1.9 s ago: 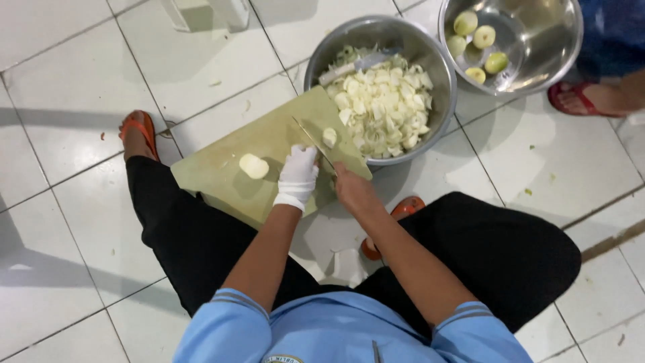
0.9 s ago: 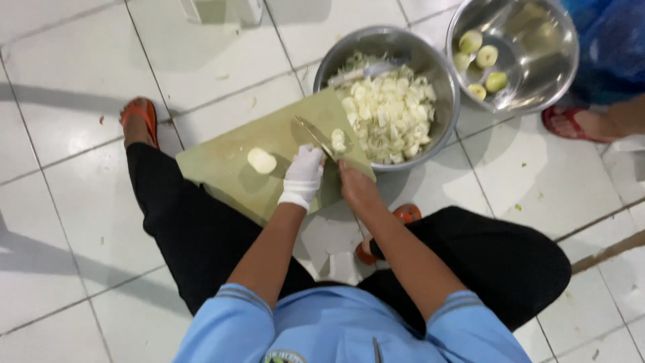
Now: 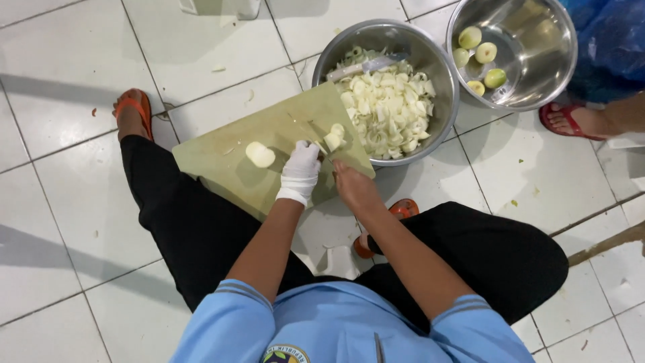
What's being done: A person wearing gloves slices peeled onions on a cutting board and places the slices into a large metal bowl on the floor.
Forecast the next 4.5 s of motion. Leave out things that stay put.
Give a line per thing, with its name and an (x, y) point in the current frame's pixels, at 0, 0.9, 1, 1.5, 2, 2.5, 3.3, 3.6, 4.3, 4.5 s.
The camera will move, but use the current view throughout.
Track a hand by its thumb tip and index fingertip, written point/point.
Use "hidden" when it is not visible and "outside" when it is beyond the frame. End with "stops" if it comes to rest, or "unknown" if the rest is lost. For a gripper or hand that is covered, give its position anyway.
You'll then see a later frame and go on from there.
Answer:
kitchen knife: (316, 141) (315, 152) (314, 152) (313, 152) (318, 150) (318, 152) (315, 156) stops
peeled onion: (313, 150) (309, 158) stops
left hand: (318, 160)/(316, 156) (315, 166)/(311, 163) (315, 168)/(311, 163) (314, 167)/(311, 161) (313, 168)/(310, 164) (310, 166)/(305, 162) (309, 169)/(306, 167) stops
right hand: (337, 172)/(338, 166) (337, 184)/(338, 172) (337, 181)/(336, 176) (337, 183)/(335, 174) (335, 183)/(339, 169) (336, 189)/(340, 172) (327, 192)/(333, 177) (333, 194)/(333, 179) (331, 194)/(332, 181) (334, 191)/(334, 176)

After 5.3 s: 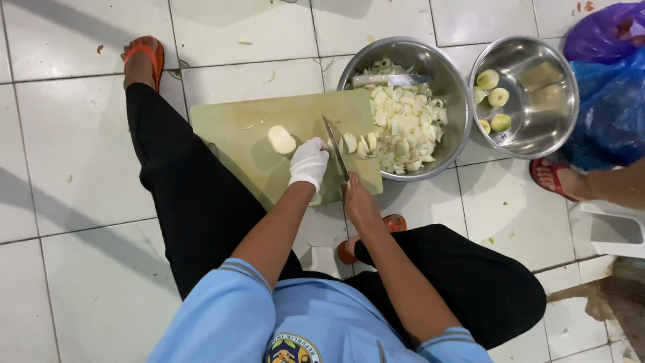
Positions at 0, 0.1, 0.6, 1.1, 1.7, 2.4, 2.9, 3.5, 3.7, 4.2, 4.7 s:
kitchen knife: (338, 152) (335, 151) (338, 154) (342, 154) (338, 154) (402, 150) (336, 176) (393, 156) (398, 151) (400, 139) (398, 145)
peeled onion: (281, 139) (281, 139) (281, 139) (281, 139) (281, 139) (283, 134) (284, 134) (335, 159) (347, 157) stops
left hand: (325, 153)/(327, 154) (325, 152)/(325, 152) (330, 153)/(328, 149) (328, 153)/(325, 152) (328, 152)/(328, 152) (286, 152)/(291, 137) (287, 133)/(277, 122) (337, 164)/(324, 144) (319, 180)/(308, 151) (323, 173)/(306, 146) (321, 174)/(305, 145)
right hand: (349, 185)/(348, 172) (351, 179)/(348, 171) (351, 172)/(350, 173) (351, 188)/(353, 183) (351, 178)/(349, 174) (403, 177)/(412, 169) (351, 201)/(354, 188) (391, 185)/(401, 177) (390, 174)/(404, 169) (399, 173)/(399, 168) (397, 177)/(399, 171)

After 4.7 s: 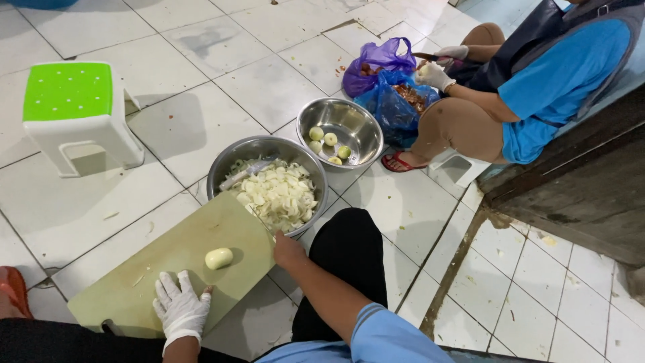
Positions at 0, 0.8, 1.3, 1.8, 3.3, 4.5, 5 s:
kitchen knife: (264, 222) (270, 239) (272, 241) (273, 240) (220, 253) (214, 252) (211, 253)
peeled onion: (219, 258) (219, 258) (219, 258) (219, 258) (208, 261) stops
left hand: (210, 288)/(181, 273) (205, 290)/(177, 276) (208, 298)/(176, 273) (207, 299)/(172, 276) (218, 270)/(211, 262) (211, 271)/(207, 262) (212, 271)/(209, 265)
right hand: (279, 247)/(279, 240) (283, 259)/(285, 249) (287, 260)/(286, 255) (282, 256)/(284, 253) (247, 273)/(245, 265) (243, 272)/(239, 261) (240, 276)/(237, 265)

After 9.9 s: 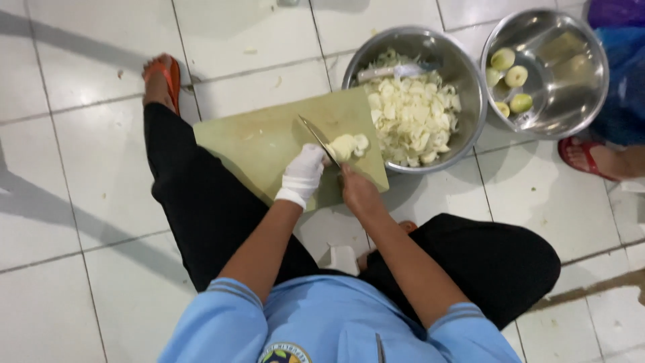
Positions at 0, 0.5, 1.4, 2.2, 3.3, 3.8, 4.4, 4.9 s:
kitchen knife: (322, 143) (323, 145) (317, 144) (338, 141) (341, 141) (334, 143) (330, 138) (328, 140)
left hand: (319, 166)/(322, 164) (318, 163)/(320, 160) (319, 161)/(319, 159) (325, 158)/(327, 156) (330, 154)/(330, 149) (328, 153)/(327, 149) stops
right hand: (346, 179)/(345, 165) (344, 183)/(344, 167) (343, 183)/(339, 164) (354, 178)/(356, 162) (357, 177)/(354, 165) (348, 174)/(349, 171) (349, 164)/(344, 166) (349, 161)/(343, 170)

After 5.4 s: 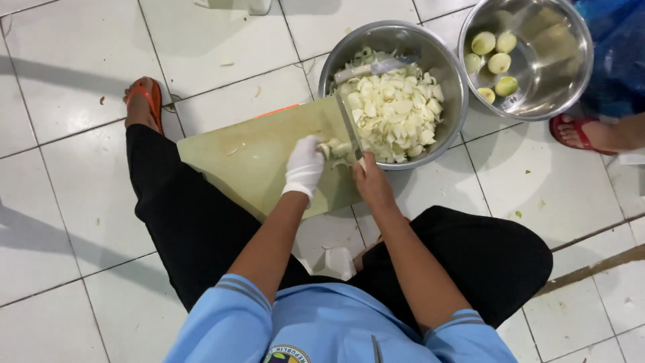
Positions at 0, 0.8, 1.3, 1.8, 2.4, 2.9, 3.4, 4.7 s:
kitchen knife: (351, 130) (321, 151) (315, 151) (319, 147) (316, 157) (427, 97) (462, 108) (425, 118)
peeled onion: (322, 150) (308, 152) (308, 154) (307, 152) hidden hidden hidden hidden
left hand: (318, 149)/(320, 143) (306, 156)/(309, 154) (311, 155)/(309, 158) (304, 150)/(311, 151) (301, 164)/(286, 140) (297, 169)/(279, 147) (301, 175)/(287, 147) (350, 208)/(352, 170)
right hand: (361, 163)/(364, 154) (338, 186)/(337, 173) (337, 180)/(332, 172) (335, 184)/(338, 172) (334, 188)/(337, 178) (435, 130)/(443, 118) (471, 150)/(480, 129) (447, 164)/(447, 146)

